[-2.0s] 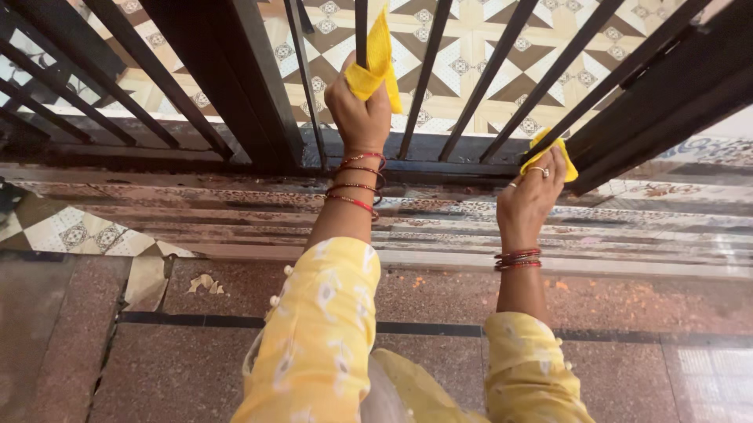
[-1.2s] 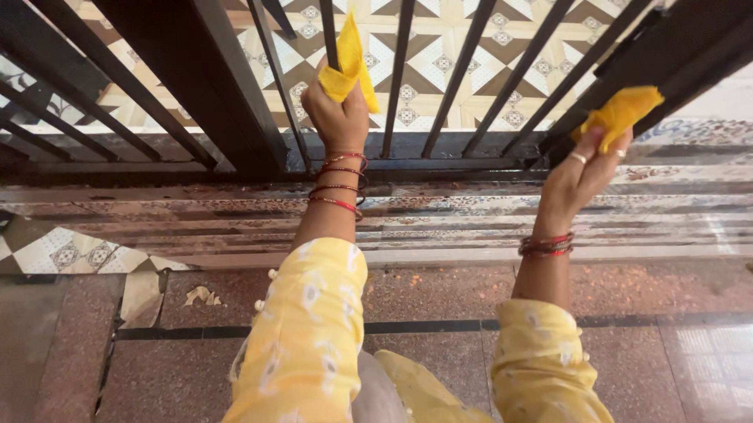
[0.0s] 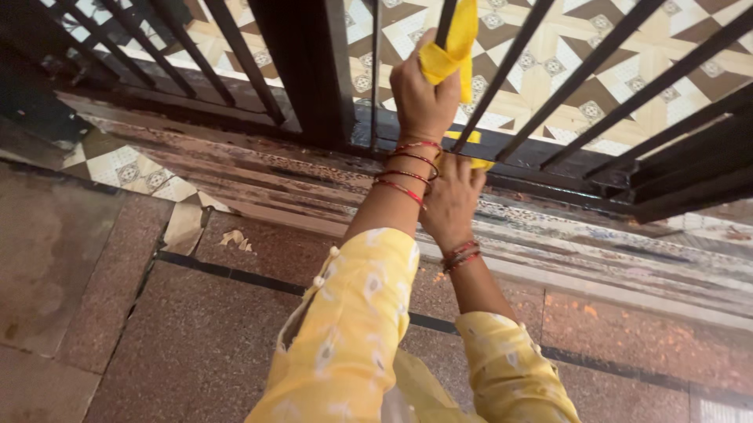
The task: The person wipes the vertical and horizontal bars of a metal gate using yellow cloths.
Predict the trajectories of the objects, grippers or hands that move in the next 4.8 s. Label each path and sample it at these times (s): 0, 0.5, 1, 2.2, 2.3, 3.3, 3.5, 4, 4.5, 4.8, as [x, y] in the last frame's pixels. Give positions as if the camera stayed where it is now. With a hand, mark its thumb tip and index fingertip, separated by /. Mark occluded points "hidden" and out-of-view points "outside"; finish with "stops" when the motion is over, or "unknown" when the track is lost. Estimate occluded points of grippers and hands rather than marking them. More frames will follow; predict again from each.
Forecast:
yellow cloth with white tag: [451, 53] [459, 50] [447, 96] [377, 147] [372, 152] [421, 140] [470, 198] [511, 229] [586, 285] [491, 85]
yellow cloth: [468, 150] [397, 140] [536, 166] [516, 164] [513, 161] [513, 162] [515, 161] [516, 159] [516, 162] [534, 164]
left hand: [454, 49]/[451, 32] [458, 52]/[453, 33] [443, 101]/[436, 89] [382, 153]/[354, 115] [385, 157]/[343, 124] [423, 144]/[403, 106] [458, 202]/[460, 171] outside [585, 315]/[573, 253] [505, 83]/[486, 55]
right hand: [413, 179]/[426, 156] [407, 173]/[417, 161] [492, 170]/[508, 175] [459, 203]/[500, 145] [459, 203]/[500, 146] [464, 201]/[500, 181] [473, 195]/[501, 168] [461, 201]/[500, 170] [468, 201]/[500, 171] [470, 202]/[495, 170]

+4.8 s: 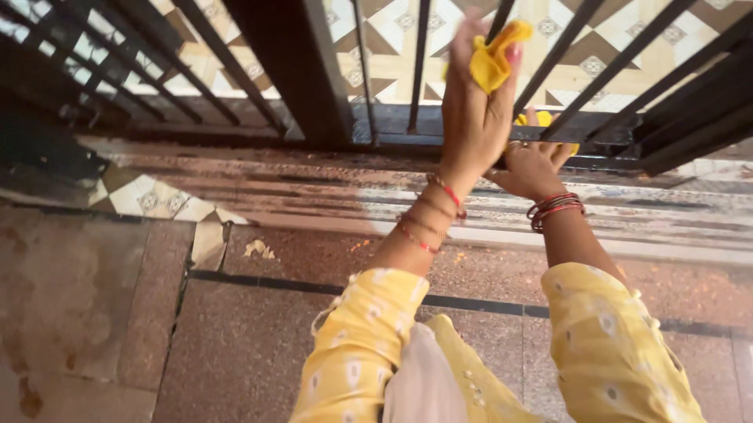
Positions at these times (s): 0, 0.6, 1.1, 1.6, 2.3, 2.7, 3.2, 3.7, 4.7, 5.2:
yellow cloth with white tag: [494, 59] [485, 61] [475, 67] [466, 75] [464, 81] [466, 85] [465, 91] [438, 89] [416, 100] [452, 100]
yellow cloth: [542, 129] [528, 129] [578, 136] [569, 95] [683, 57] [615, 105] [715, 103] [626, 144] [616, 161] [657, 115]
left hand: [508, 55]/[485, 31] [504, 53]/[503, 45] [497, 56]/[495, 53] [486, 59]/[484, 66] [483, 64]/[482, 67] [484, 72]/[484, 70] [488, 92]/[485, 92] [462, 86]/[458, 83] [435, 91]/[425, 89] [473, 97]/[460, 86]
right hand: [485, 176]/[505, 142] [494, 149]/[505, 130] [576, 152]/[591, 130] [566, 105]/[566, 92] [670, 71]/[696, 48] [608, 110]/[624, 100] [694, 119]/[746, 94] [621, 151]/[630, 142] [606, 176]/[615, 171] [608, 132]/[636, 106]

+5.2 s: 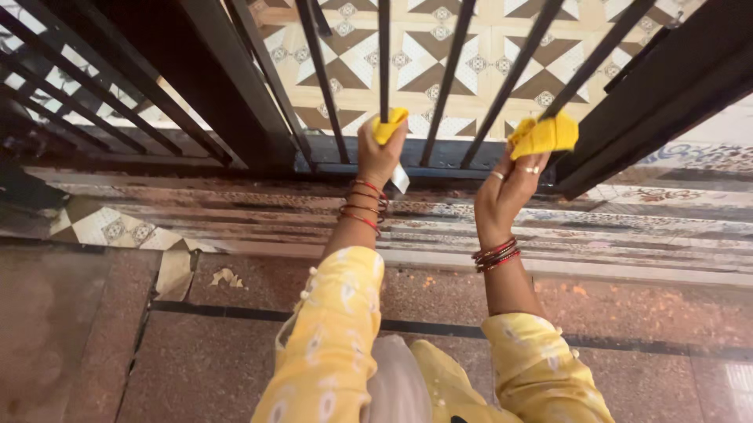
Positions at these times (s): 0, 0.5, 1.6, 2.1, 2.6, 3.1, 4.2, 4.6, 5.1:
yellow cloth with white tag: [388, 126] [395, 121] [398, 125] [395, 125] [357, 181] [346, 110] [299, 100] [303, 95] [313, 96]
yellow cloth: [544, 135] [521, 124] [446, 111] [431, 146] [452, 159] [445, 150] [449, 149] [449, 148] [474, 184]
left hand: [405, 123]/[395, 114] [407, 119]/[408, 112] [418, 121]/[415, 118] [413, 118]/[413, 119] [360, 168]/[349, 142] [353, 94]/[349, 102] [306, 81]/[305, 93] [313, 84]/[313, 87] [324, 94]/[316, 85]
right hand: [509, 150]/[527, 128] [498, 139]/[507, 125] [430, 124]/[432, 111] [421, 154]/[420, 145] [440, 181]/[441, 162] [442, 169]/[443, 167] [441, 172]/[441, 169] [439, 169]/[435, 154] [481, 196]/[477, 173]

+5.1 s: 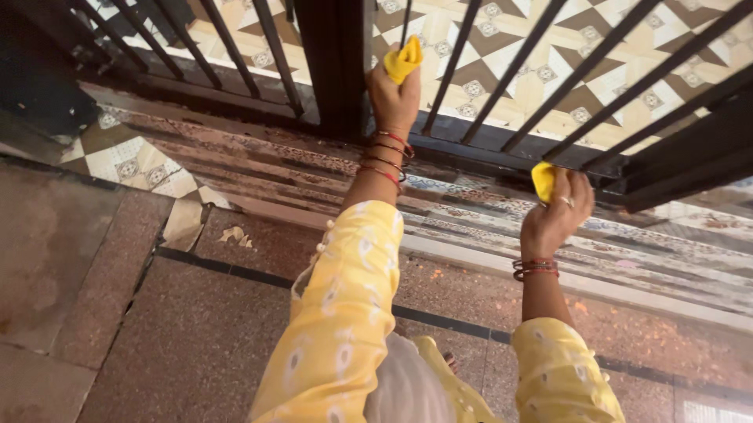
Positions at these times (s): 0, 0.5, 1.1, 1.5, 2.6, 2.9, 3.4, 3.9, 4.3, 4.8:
yellow cloth with white tag: [402, 60] [401, 65] [393, 65] [444, 79] [427, 84] [423, 89] [408, 78] [428, 103] [522, 277] hidden
yellow cloth: [544, 181] [450, 152] [554, 175] [635, 118] [740, 114] [638, 153] [330, 382] [646, 107] [742, 68] [714, 80]
left hand: [415, 60]/[407, 49] [413, 53]/[411, 49] [405, 49]/[401, 41] [457, 58]/[447, 66] [451, 70]/[439, 89] [447, 74]/[438, 90] [438, 67]/[428, 81] [446, 91]/[438, 96] [546, 297]/[551, 261] outside
right hand: [547, 194]/[550, 170] [394, 159]/[402, 156] [559, 193]/[555, 166] [627, 125]/[633, 117] [703, 122]/[740, 106] [629, 183]/[621, 160] [499, 302]/[500, 293] [673, 145]/[661, 141] [678, 100]/[728, 76] [681, 97]/[718, 67]

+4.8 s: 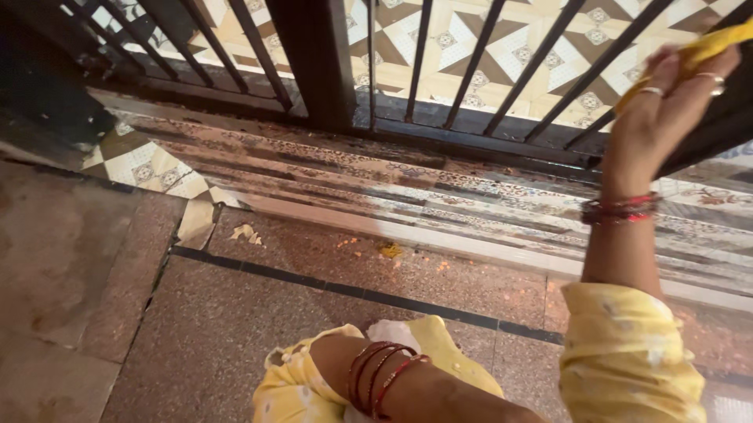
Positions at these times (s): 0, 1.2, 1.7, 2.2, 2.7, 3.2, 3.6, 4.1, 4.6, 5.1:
yellow cloth with white tag: hidden [395, 138] [497, 67] [461, 109] [437, 32] [435, 39] [437, 43] [432, 47] [418, 91] [250, 82]
yellow cloth: [697, 54] [567, 49] [520, 102] [510, 103] [513, 101] [513, 101] [512, 105] [511, 104] [501, 99] [518, 82]
left hand: outside [388, 145]/[377, 132] [496, 82]/[487, 56] [453, 121]/[450, 91] [444, 44]/[430, 26] [441, 51]/[430, 31] [443, 56]/[439, 35] [447, 54]/[446, 49] [419, 94]/[411, 75] [268, 86]/[244, 72]
right hand: [665, 73]/[700, 41] [536, 75]/[552, 55] [489, 115]/[512, 106] [493, 114]/[504, 102] [493, 113]/[506, 100] [493, 112]/[506, 101] [493, 118]/[504, 106] [492, 117]/[504, 109] [483, 111]/[497, 102] [494, 100]/[522, 86]

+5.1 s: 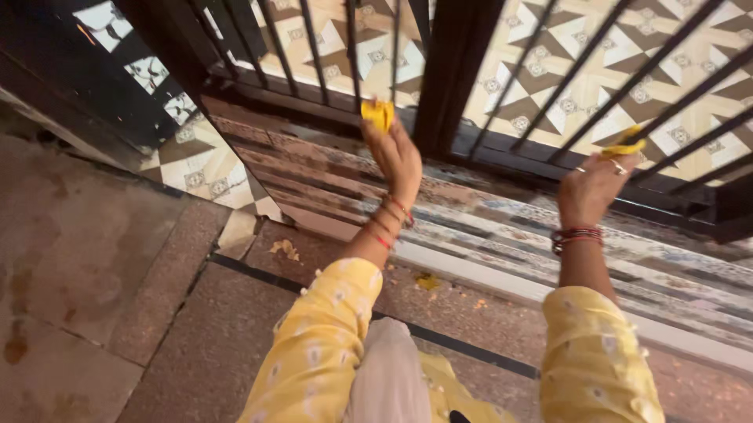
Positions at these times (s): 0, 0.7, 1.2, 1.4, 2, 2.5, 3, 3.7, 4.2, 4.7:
yellow cloth with white tag: [378, 114] [426, 76] [409, 74] [403, 80] [335, 122] [376, 73] [348, 110] [363, 90] [330, 97] [338, 35]
yellow cloth: [624, 143] [476, 364] [441, 383] [415, 347] [418, 91] [406, 146] [390, 74] [392, 121] [411, 116] [413, 98]
left hand: [395, 120]/[374, 104] [426, 89]/[423, 64] [413, 85]/[406, 67] [407, 91]/[393, 67] [340, 123]/[329, 108] [382, 88]/[369, 56] [348, 112]/[349, 108] [366, 102]/[360, 87] [330, 104]/[325, 84] [345, 53]/[339, 37]
right hand: [595, 157]/[628, 148] [464, 343]/[471, 341] [419, 365]/[420, 370] [407, 335]/[409, 340] [408, 115]/[402, 83] [404, 162]/[406, 141] [386, 78]/[389, 72] [396, 137]/[396, 109] [413, 123]/[416, 110] [407, 103]/[411, 100]

